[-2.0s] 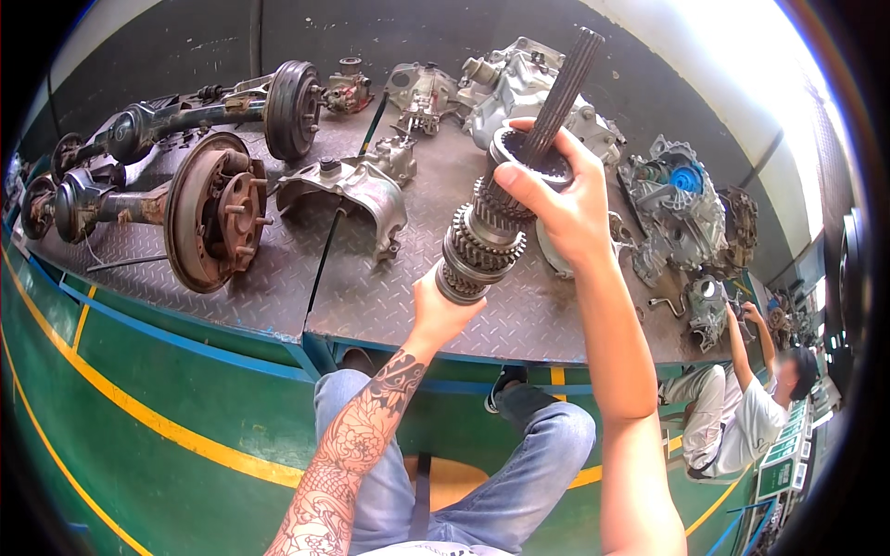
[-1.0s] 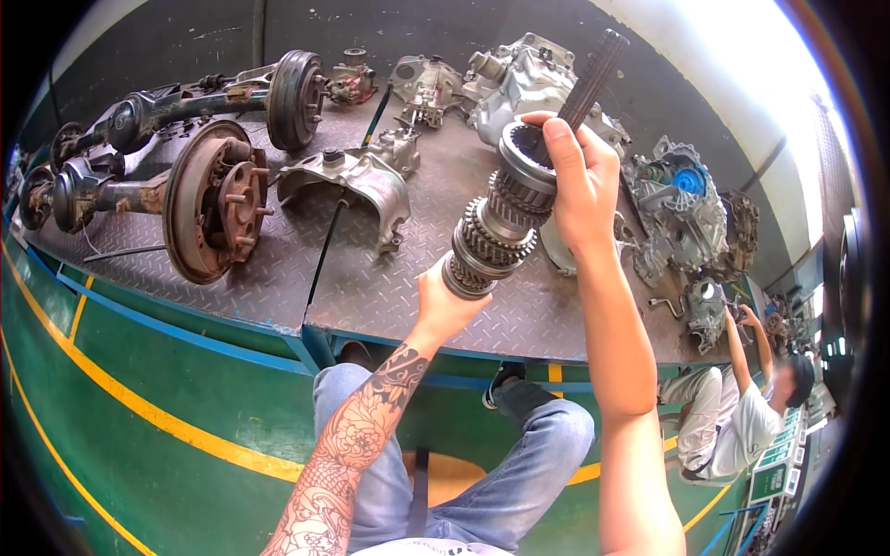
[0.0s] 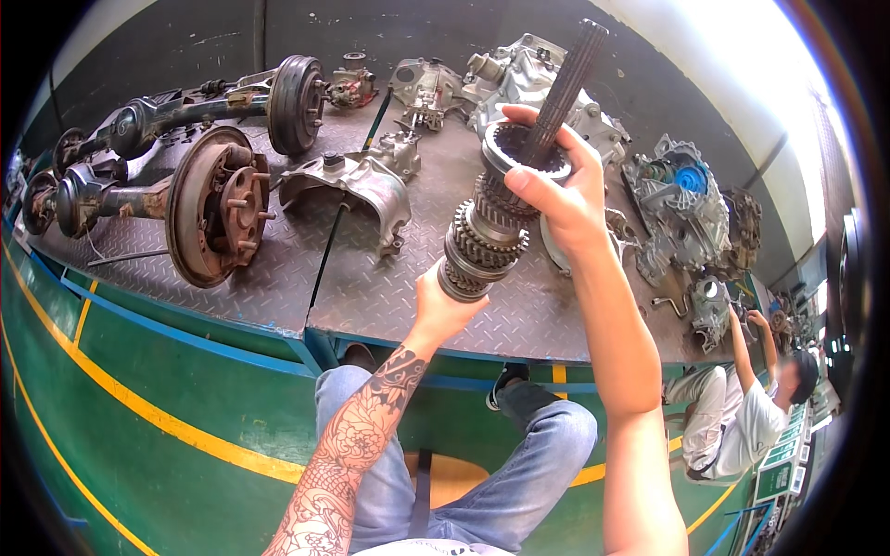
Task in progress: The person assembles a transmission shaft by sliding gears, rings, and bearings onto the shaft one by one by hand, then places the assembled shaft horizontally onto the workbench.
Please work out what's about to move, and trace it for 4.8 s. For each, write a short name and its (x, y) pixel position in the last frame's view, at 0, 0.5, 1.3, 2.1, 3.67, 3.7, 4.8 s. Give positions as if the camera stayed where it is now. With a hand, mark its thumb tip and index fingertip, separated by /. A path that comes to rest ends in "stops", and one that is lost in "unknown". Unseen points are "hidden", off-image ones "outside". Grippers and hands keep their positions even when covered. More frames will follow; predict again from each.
splined transmission shaft with gears: (501, 208) (498, 209) (495, 205) (485, 204) (420, 211) (421, 210) (494, 240)
large toothed synchronizer sleeve ring: (526, 154) (523, 152) (525, 152) (501, 145) (415, 167) (415, 166) (506, 214)
small metal ring: (641, 313) (641, 313) (641, 313) (641, 313) (641, 313) (641, 313) (674, 108)
left hand: (487, 294)/(474, 264) (485, 293)/(474, 263) (485, 292)/(474, 264) (480, 291)/(469, 265) (461, 293)/(453, 270) (461, 292)/(453, 268) (484, 307)/(474, 280)
right hand: (503, 175)/(507, 114) (494, 168)/(507, 120) (533, 170)/(538, 120) (496, 165)/(508, 112) (637, 327)/(638, 322) (644, 328)/(647, 322) (689, 114)/(654, 63)

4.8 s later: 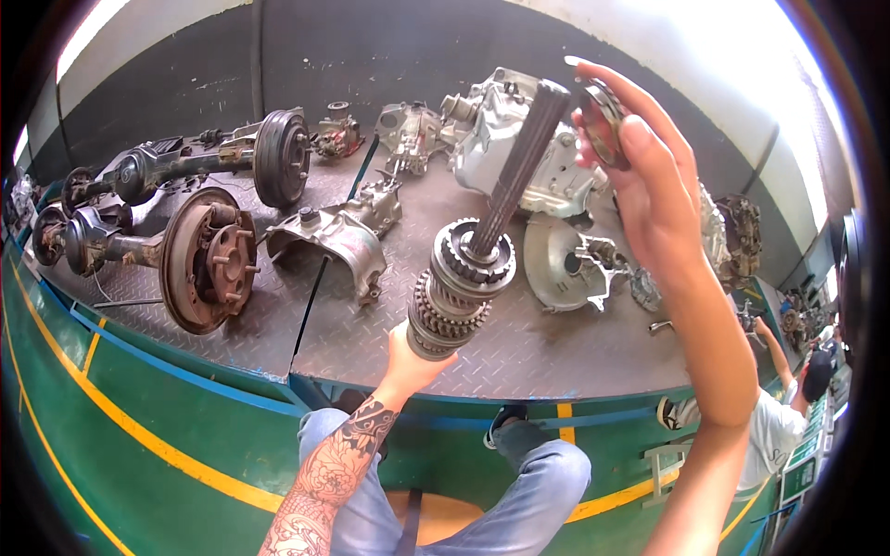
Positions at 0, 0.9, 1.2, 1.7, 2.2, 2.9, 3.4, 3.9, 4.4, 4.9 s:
splined transmission shaft with gears: (462, 285) (471, 278) (467, 276) (501, 300) (484, 352) (464, 359) (455, 348) (447, 342) (459, 347) (460, 345)
large toothed synchronizer sleeve ring: (473, 259) (483, 248) (483, 244) (540, 278) (511, 349) (489, 359) (497, 352) stops
small metal ring: (604, 125) (481, 230) hidden hidden hidden hidden hidden hidden hidden hidden
left hand: (455, 352)/(444, 325) (458, 347)/(446, 317) (461, 345)/(448, 314) (445, 349)/(433, 323) (411, 372)/(409, 352) (395, 375)/(407, 334) (400, 359)/(398, 319) (390, 361)/(385, 318) (397, 362)/(407, 322) (415, 366)/(417, 318)
right hand: (611, 129)/(576, 79) (486, 224)/(465, 187) (541, 113)/(522, 105) (644, 223)/(628, 213) (582, 337)/(573, 330) (546, 354)/(543, 349) (535, 363)/(544, 351) (511, 366)/(515, 340) (513, 369)/(509, 334) (506, 367)/(509, 332)

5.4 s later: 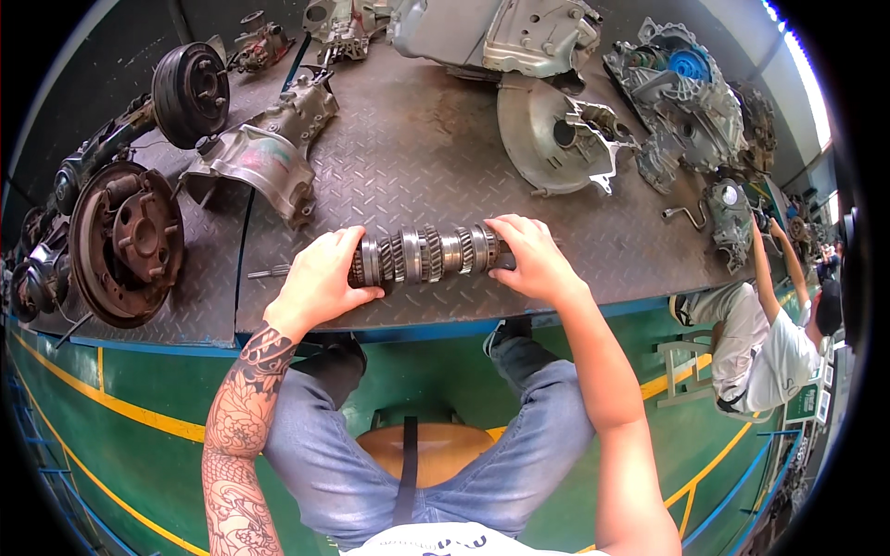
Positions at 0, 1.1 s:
right hand: (499, 275)/(491, 222) (484, 287)/(487, 229)

